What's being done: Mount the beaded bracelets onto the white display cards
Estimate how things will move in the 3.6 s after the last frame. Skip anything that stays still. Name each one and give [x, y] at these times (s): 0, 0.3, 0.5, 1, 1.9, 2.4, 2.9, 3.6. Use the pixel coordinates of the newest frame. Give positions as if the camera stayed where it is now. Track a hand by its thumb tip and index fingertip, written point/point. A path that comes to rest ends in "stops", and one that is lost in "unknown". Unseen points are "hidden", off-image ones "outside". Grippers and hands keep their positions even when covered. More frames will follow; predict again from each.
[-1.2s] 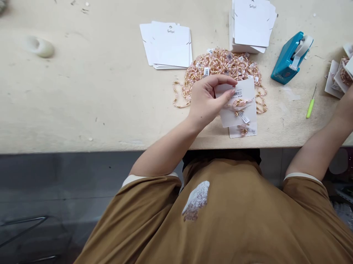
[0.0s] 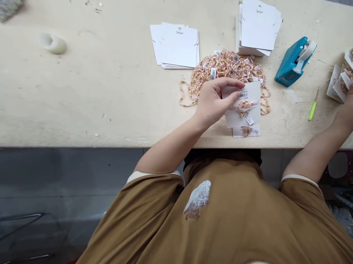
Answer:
white display card with beaded bracelet: [243, 105] [243, 103] [239, 108] [228, 103] [228, 103] [229, 97] [232, 106] [239, 99]
white display card with beaded bracelet: hidden hidden [269, 104] [253, 106] [250, 109] [254, 106] [259, 104] [270, 99]
left hand: [245, 93]/[244, 86] [243, 91]/[245, 87] [250, 95]/[248, 92] [245, 89]/[238, 83] [247, 86]/[238, 83] [254, 112]/[246, 85] [249, 97]/[247, 84] [239, 77]/[240, 81]

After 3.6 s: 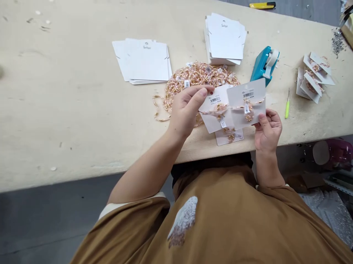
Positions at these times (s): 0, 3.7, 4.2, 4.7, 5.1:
white display card with beaded bracelet: [216, 109] hidden [332, 91] [318, 76] [307, 65]
white display card with beaded bracelet: [247, 104] hidden [348, 106] hidden hidden

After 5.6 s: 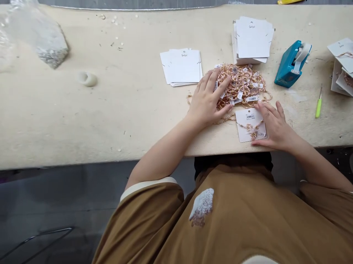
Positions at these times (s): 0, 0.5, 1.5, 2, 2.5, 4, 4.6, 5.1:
white display card with beaded bracelet: [250, 124] [254, 132] [246, 115] outside stops
blank white display card: [185, 66] [185, 66] [185, 66] [185, 66] [187, 64] [216, 51] [214, 72] [223, 73]
pink and gold beaded bracelet: hidden hidden hidden hidden hidden outside [230, 100] [223, 105]
left hand: [235, 107]/[230, 77] [251, 126]/[250, 114] [261, 118]/[270, 84] [230, 88]/[227, 72] [195, 72]/[169, 56] [238, 90]/[229, 51] [202, 69]/[216, 68] [223, 92]/[226, 80]
right hand: [249, 146]/[259, 102] [252, 145]/[262, 123] [262, 123]/[262, 119] unknown

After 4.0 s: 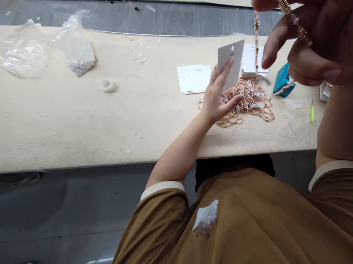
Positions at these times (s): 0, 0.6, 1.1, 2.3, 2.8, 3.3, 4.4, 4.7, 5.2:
blank white display card: [230, 65] [227, 80] [235, 80] [227, 77] [231, 78] [257, 103] [253, 117] [253, 112] [251, 109]
pink and gold beaded bracelet: [276, 26] [240, 103] [234, 106] [253, 81] [272, 74] [268, 79] [253, 125] [251, 123] [243, 119]
left hand: [247, 94]/[238, 66] [218, 77]/[227, 78] [233, 96]/[235, 87] [230, 87]/[227, 74] [233, 90]/[234, 70] [261, 120]/[260, 105] [254, 125]/[249, 104] [255, 119]/[250, 102] [256, 116]/[237, 108]
right hand: outside/[243, 0] [267, 114]/[268, 116] [230, 110]/[233, 106] [274, 68]/[274, 69] [286, 77]/[283, 63] [288, 97]/[284, 36] [252, 80]/[262, 81] [252, 79]/[262, 80] [254, 90]/[247, 96]

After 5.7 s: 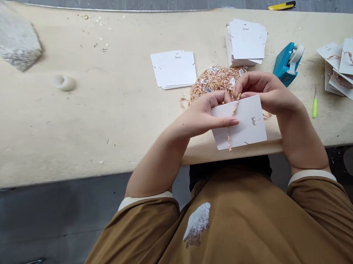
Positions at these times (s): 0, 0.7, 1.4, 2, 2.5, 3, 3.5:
blank white display card: [239, 122] [241, 115] [241, 105] [194, 43] [220, 66] [224, 71] [226, 71]
pink and gold beaded bracelet: [231, 123] [229, 121] [225, 107] [191, 84] [222, 92] [224, 94] [225, 94]
left hand: [248, 130]/[223, 112] [248, 122]/[222, 108] [238, 114]/[221, 98] [192, 64]/[169, 43] [215, 75]/[202, 64] [225, 93]/[209, 65] [226, 93]/[209, 66]

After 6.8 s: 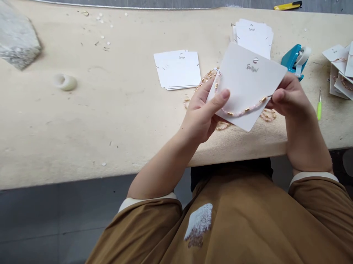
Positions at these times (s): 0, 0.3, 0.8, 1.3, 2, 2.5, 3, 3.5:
blank white display card: [247, 86] [240, 91] [243, 141] [238, 98] [140, 30] [167, 44] [229, 90] [250, 102]
pink and gold beaded bracelet: [240, 113] [240, 105] [284, 96] [308, 73] [208, 85] [221, 79] [281, 79] [268, 75]
left hand: [231, 91]/[231, 74] [231, 88]/[230, 82] [246, 148]/[240, 133] [241, 98]/[238, 69] unknown
right hand: [273, 95]/[264, 99] [264, 105]/[271, 94] [327, 60]/[314, 64] outside/[338, 47] [258, 111]/[260, 103] [285, 89]/[282, 86] unknown

